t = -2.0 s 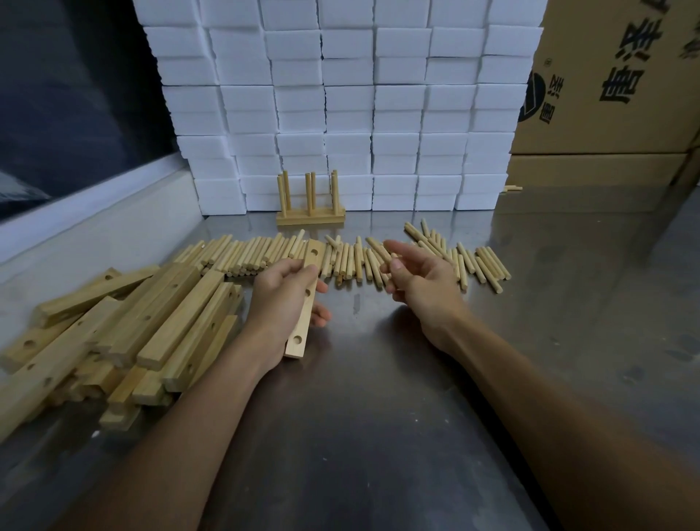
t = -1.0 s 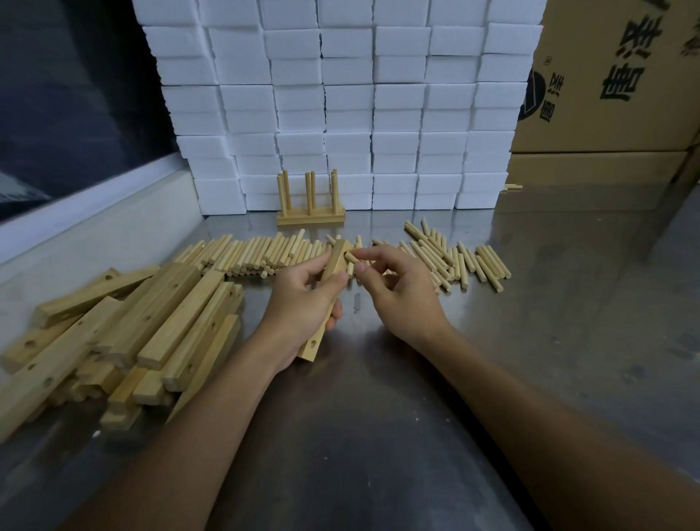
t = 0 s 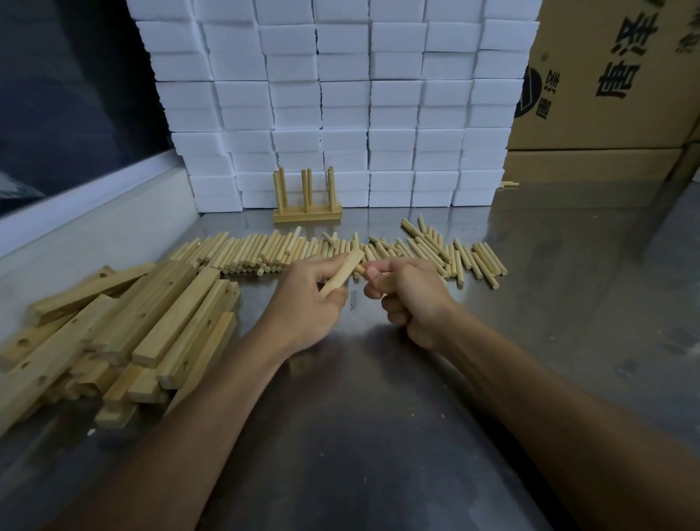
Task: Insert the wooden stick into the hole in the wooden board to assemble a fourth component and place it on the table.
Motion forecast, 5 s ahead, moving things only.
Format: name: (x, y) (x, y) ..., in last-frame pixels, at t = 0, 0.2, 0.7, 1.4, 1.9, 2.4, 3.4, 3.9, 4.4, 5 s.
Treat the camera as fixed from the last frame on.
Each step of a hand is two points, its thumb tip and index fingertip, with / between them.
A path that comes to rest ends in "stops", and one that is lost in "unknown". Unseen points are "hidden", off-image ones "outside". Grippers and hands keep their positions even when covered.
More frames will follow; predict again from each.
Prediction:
wooden board with three holes: (332, 285) (336, 282) (314, 288) (292, 290) (297, 287) (301, 287) (323, 278) stops
round wooden stick: (366, 273) (370, 269) (368, 260) (298, 221) (307, 222) (316, 224) (345, 214) (373, 232) (367, 233) (366, 237)
round wooden stick: hidden hidden hidden hidden (397, 252) (421, 245) (359, 273) (349, 277) (364, 266) (363, 266)
left hand: (344, 283)/(349, 247) (350, 284)/(351, 243) (327, 277)/(324, 249) (298, 266)/(308, 266) (301, 267)/(311, 263) (307, 267)/(314, 265) (332, 278)/(345, 265) (337, 286)/(350, 276) stops
right hand: (371, 276)/(360, 273) (371, 272)/(358, 272) (419, 252)/(400, 255) (390, 272)/(401, 274) (409, 248)/(408, 253) (422, 235)/(413, 242) (357, 270)/(351, 269) (359, 268)/(354, 273) (361, 268)/(356, 267) (355, 270)/(354, 271)

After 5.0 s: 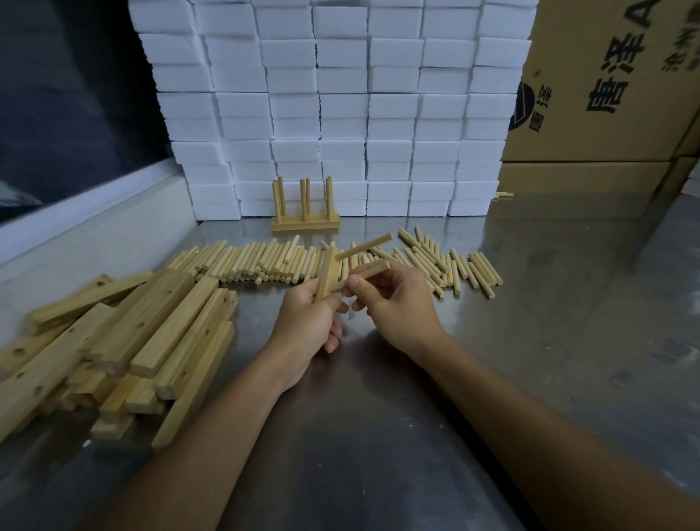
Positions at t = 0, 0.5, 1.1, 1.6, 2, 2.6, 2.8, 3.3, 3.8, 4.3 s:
wooden board with three holes: (324, 287) (340, 294) (327, 289) (322, 286) (318, 283) (318, 281) (318, 281) (321, 283) stops
round wooden stick: (364, 246) (356, 233) (326, 229) (314, 225) (307, 223) (311, 220) (311, 220) (318, 221) stops
round wooden stick: (361, 276) (365, 265) (339, 253) (328, 250) (322, 247) (326, 243) (325, 243) (330, 246) stops
round wooden stick: hidden hidden hidden (394, 259) (391, 265) (350, 278) (356, 274) (348, 274) stops
left hand: (335, 295)/(350, 286) (342, 294)/(352, 284) (327, 290)/(337, 285) (322, 285)/(334, 282) (322, 286)/(334, 280) (322, 286)/(337, 271) (323, 287)/(337, 273) (325, 287)/(339, 272) (328, 289)/(340, 274) (324, 292)/(344, 280)
right hand: (354, 280)/(352, 280) (357, 270)/(358, 269) (397, 286)/(411, 293) (412, 255)/(414, 261) (414, 246)/(407, 248) (374, 252)/(372, 250) (375, 251)/(375, 250) (356, 258)/(352, 250) (341, 258)/(355, 264) (342, 266)/(340, 260)

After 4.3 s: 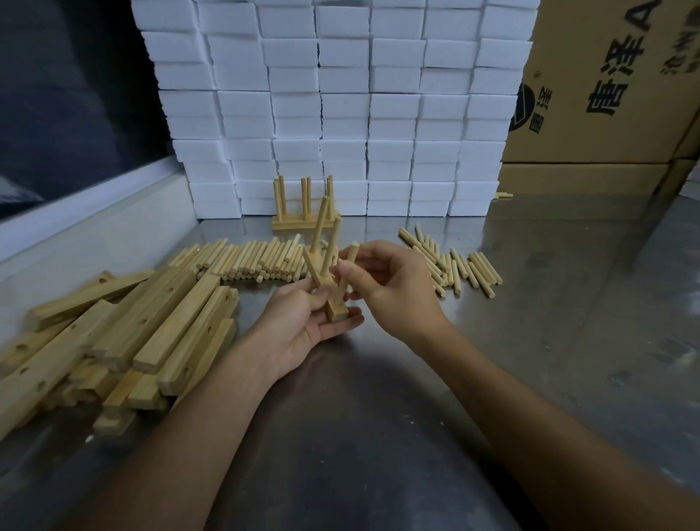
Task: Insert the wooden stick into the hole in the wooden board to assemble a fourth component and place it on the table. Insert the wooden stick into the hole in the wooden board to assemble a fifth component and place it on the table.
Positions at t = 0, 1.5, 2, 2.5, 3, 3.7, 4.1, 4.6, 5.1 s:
wooden board with three holes: (325, 285) (305, 278) (310, 225) (302, 228) (305, 225) (311, 225) stops
round wooden stick: (320, 223) (277, 226) (288, 193) (280, 199) stops
round wooden stick: (330, 247) (313, 240) (318, 197) (304, 202) stops
round wooden stick: (347, 272) (351, 254) (349, 199) (329, 203) stops
wooden board with three holes: (207, 365) (207, 365) (207, 365) (207, 365) (207, 365) (207, 365) (207, 365) (248, 352) (310, 298)
left hand: (326, 290)/(345, 279) (328, 280)/(333, 274) (312, 291)/(313, 292) (315, 287)/(315, 283) (314, 286)/(313, 280) (304, 293)/(299, 297) (322, 309)/(305, 302) (310, 311)/(302, 295) (308, 292)/(312, 286)
right hand: (345, 264)/(342, 258) (340, 289)/(347, 282) (348, 224)/(351, 217) (330, 229)/(334, 229) (342, 225)/(344, 223) (354, 214)/(351, 220) (391, 261)/(387, 266) (395, 266)/(390, 272) (391, 269)/(386, 274)

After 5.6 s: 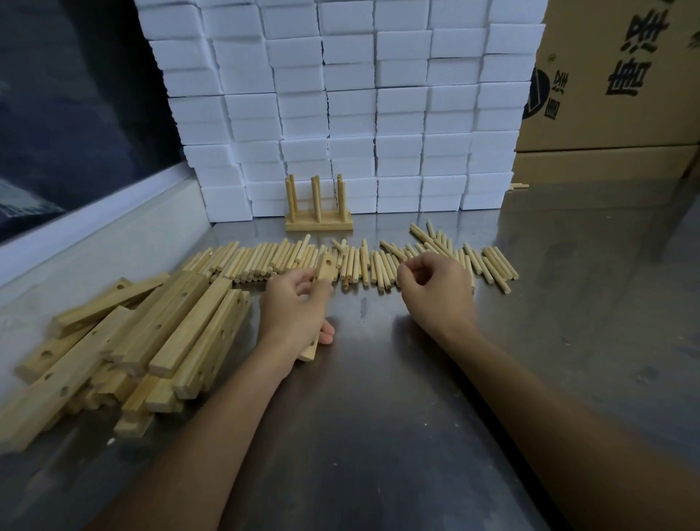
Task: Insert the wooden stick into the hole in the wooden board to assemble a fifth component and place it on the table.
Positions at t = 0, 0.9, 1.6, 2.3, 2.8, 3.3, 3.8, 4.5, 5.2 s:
wooden board with three holes: (318, 305) (306, 272) (312, 280) (316, 281) (331, 281) (333, 281) (336, 280) stops
round wooden stick: hidden hidden (404, 254) (361, 287) (370, 256) (382, 268) stops
left hand: (324, 277)/(313, 262) (300, 265)/(322, 261) (320, 265)/(329, 275) (337, 278)/(339, 279) (337, 264)/(345, 250) (345, 269)/(362, 260) (348, 273)/(345, 254) (347, 281)/(341, 256) (352, 280)/(347, 268)
right hand: (406, 266)/(400, 270) (367, 279)/(385, 286) (431, 250)/(428, 255) (371, 285)/(369, 292) (369, 260)/(366, 247) (374, 263)/(370, 251) (382, 264)/(382, 264) (382, 265)/(368, 285) (385, 258)/(391, 287)

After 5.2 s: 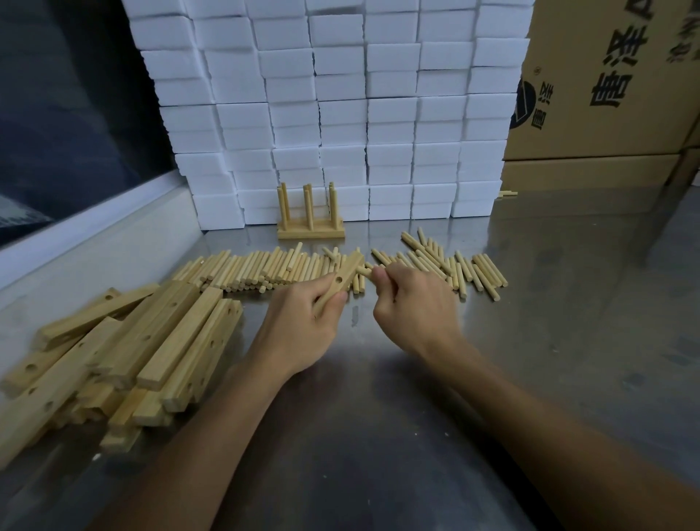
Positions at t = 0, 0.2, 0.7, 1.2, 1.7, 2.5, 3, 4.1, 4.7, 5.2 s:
wooden board with three holes: (330, 291) (330, 292) (300, 299) (294, 301) (295, 300) (297, 302) (297, 301) (298, 294) (319, 298) (342, 292)
round wooden stick: (371, 274) (371, 274) (336, 245) (314, 242) (315, 242) (319, 243) (318, 243) (310, 230) (360, 242) (391, 245)
left hand: (343, 289)/(338, 278) (344, 289)/(343, 287) (301, 279)/(306, 277) (296, 283)/(302, 288) (296, 282)/(304, 288) (297, 282)/(306, 289) (295, 282)/(306, 289) (325, 288)/(318, 280) (324, 296)/(338, 284) (331, 292)/(343, 279)
right hand: (376, 268)/(382, 296) (379, 266)/(382, 297) (418, 264)/(415, 278) (405, 262)/(404, 264) (393, 259)/(398, 261) (394, 256)/(397, 253) (392, 256)/(396, 257) (378, 295)/(377, 289) (357, 293)/(344, 277) (360, 292)/(354, 279)

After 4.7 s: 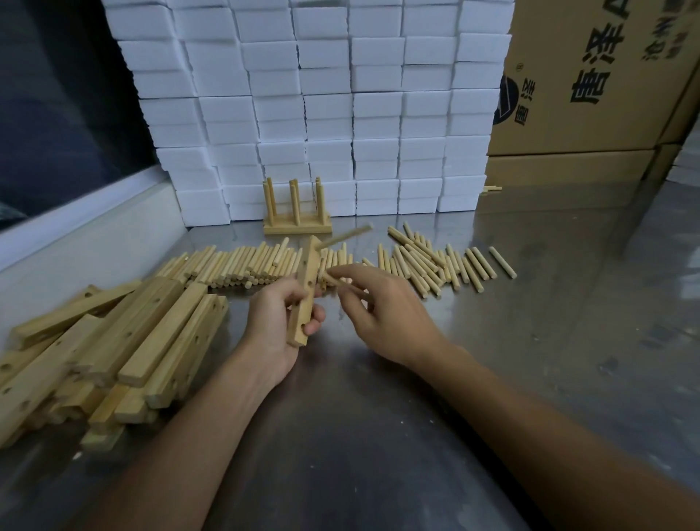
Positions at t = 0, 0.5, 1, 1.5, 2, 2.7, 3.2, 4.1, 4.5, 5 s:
wooden board with three holes: (305, 291) (328, 286) (334, 287) (340, 285) (338, 287) (313, 284) (288, 281) (291, 280) (291, 281) (297, 281)
round wooden stick: (346, 235) (376, 238) (389, 256) (388, 262) (395, 267) (355, 241) (293, 221) (293, 221) (295, 220) (307, 213)
round wooden stick: (348, 287) (351, 286) (348, 288) (356, 287) (352, 289) (346, 279) (301, 248) (300, 248) (301, 249) (306, 243)
round wooden stick: hidden hidden hidden hidden hidden hidden hidden (386, 276) (396, 289) (404, 260)
left hand: (310, 289)/(324, 277) (317, 285)/(329, 273) (325, 291)/(333, 276) (331, 293)/(343, 276) (327, 291)/(339, 275) (313, 284)/(307, 267) (284, 275)/(300, 274) (287, 277)/(301, 276) (287, 276)/(302, 276) (292, 273)/(304, 274)
right hand: (343, 286)/(330, 271) (346, 285)/(340, 273) (349, 283)/(354, 297) (357, 280)/(351, 304) (352, 279)/(349, 308) (366, 259)/(366, 292) (405, 280)/(410, 280) (399, 274)/(398, 278) (412, 242)/(403, 249) (409, 249)/(396, 250)

